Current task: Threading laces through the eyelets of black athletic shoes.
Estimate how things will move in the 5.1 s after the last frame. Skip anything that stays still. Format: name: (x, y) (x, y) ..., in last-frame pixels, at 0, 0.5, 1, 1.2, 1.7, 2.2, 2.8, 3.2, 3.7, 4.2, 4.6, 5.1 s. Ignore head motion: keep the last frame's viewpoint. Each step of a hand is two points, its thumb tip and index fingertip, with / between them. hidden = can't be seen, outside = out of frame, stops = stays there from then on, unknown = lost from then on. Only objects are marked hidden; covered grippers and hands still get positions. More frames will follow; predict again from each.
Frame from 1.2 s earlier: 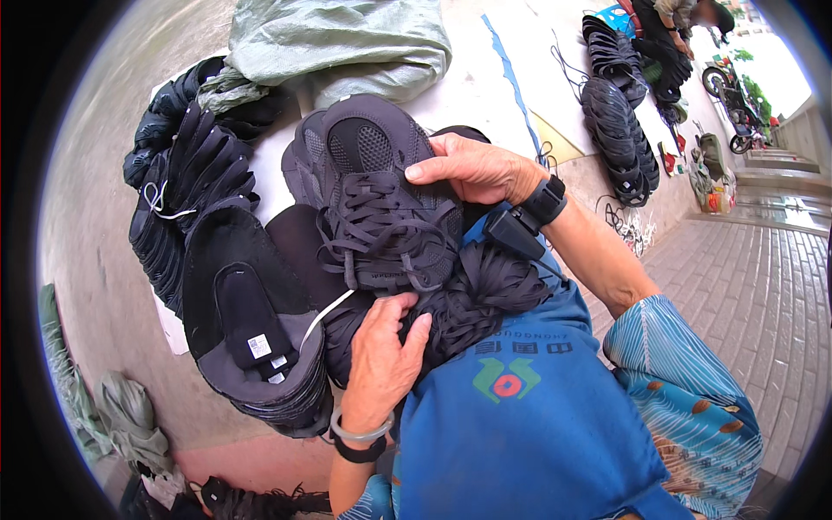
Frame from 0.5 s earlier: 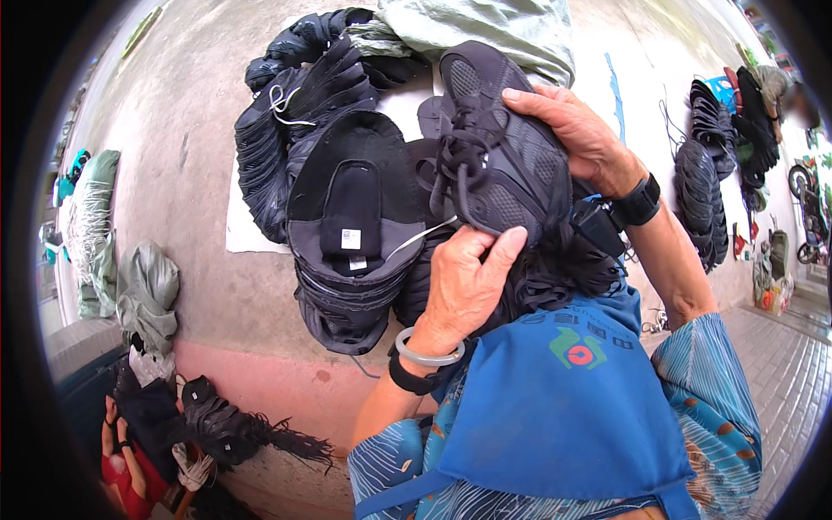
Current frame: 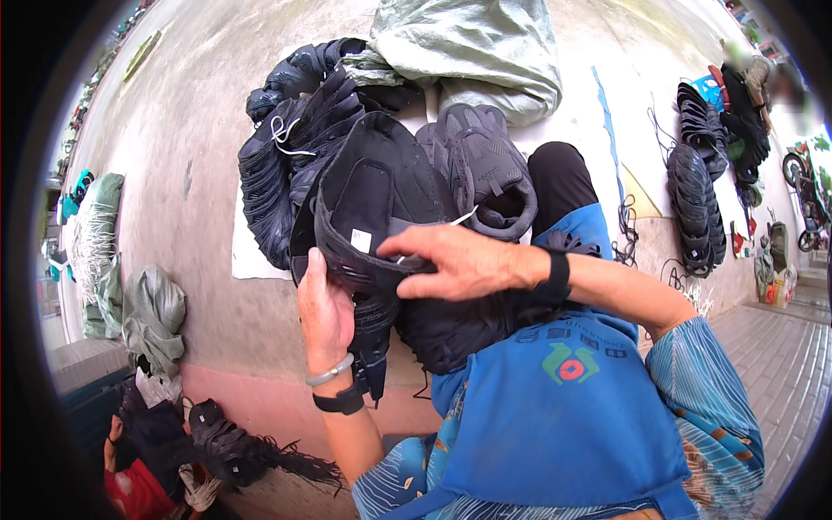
laced black shoe upper: (377, 201) (369, 208) (370, 225) (385, 221) stops
stack of unlaced dark grey shoe uppers: (478, 166) (478, 166) (482, 171) (490, 168) (515, 156) (509, 166) (503, 182) (491, 188) (483, 184) (475, 178) (486, 174) (492, 176)
left hand: (305, 253)/(331, 234) (401, 273)/(379, 266) (398, 282)/(377, 273) (462, 239)/(448, 198) (477, 211)/(501, 161) (469, 194)/(460, 171) (460, 228)/(453, 203) (475, 245)/(481, 195) (468, 227)/(462, 178) (455, 220)/(440, 184) (477, 228)/(454, 184) (467, 246)/(466, 193)
right hand: (405, 291)/(385, 255) (393, 295)/(389, 280) (518, 206)/(521, 171) (520, 209)/(524, 172) (522, 212)/(528, 191) (519, 216)/(526, 199) (523, 187)/(525, 186) (495, 150)/(499, 162) (481, 115)/(461, 127) (468, 138)/(466, 145) (513, 192)/(521, 173) (521, 224)/(531, 213)

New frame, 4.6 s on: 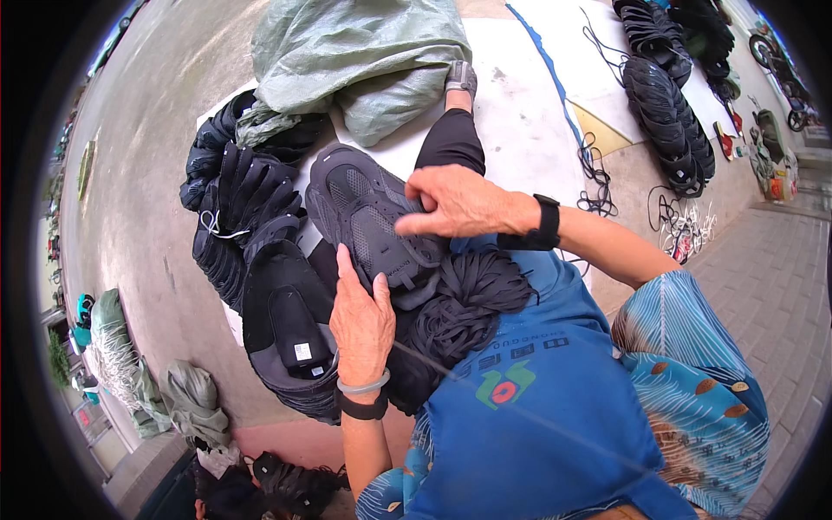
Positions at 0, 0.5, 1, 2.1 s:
left hand: (383, 278)/(343, 246) (387, 290)/(360, 247) (395, 295)/(364, 252) (424, 319)/(407, 289)
right hand: (403, 231)/(418, 192) (432, 251)/(440, 235) (434, 259)/(435, 238) (502, 315)/(470, 283)

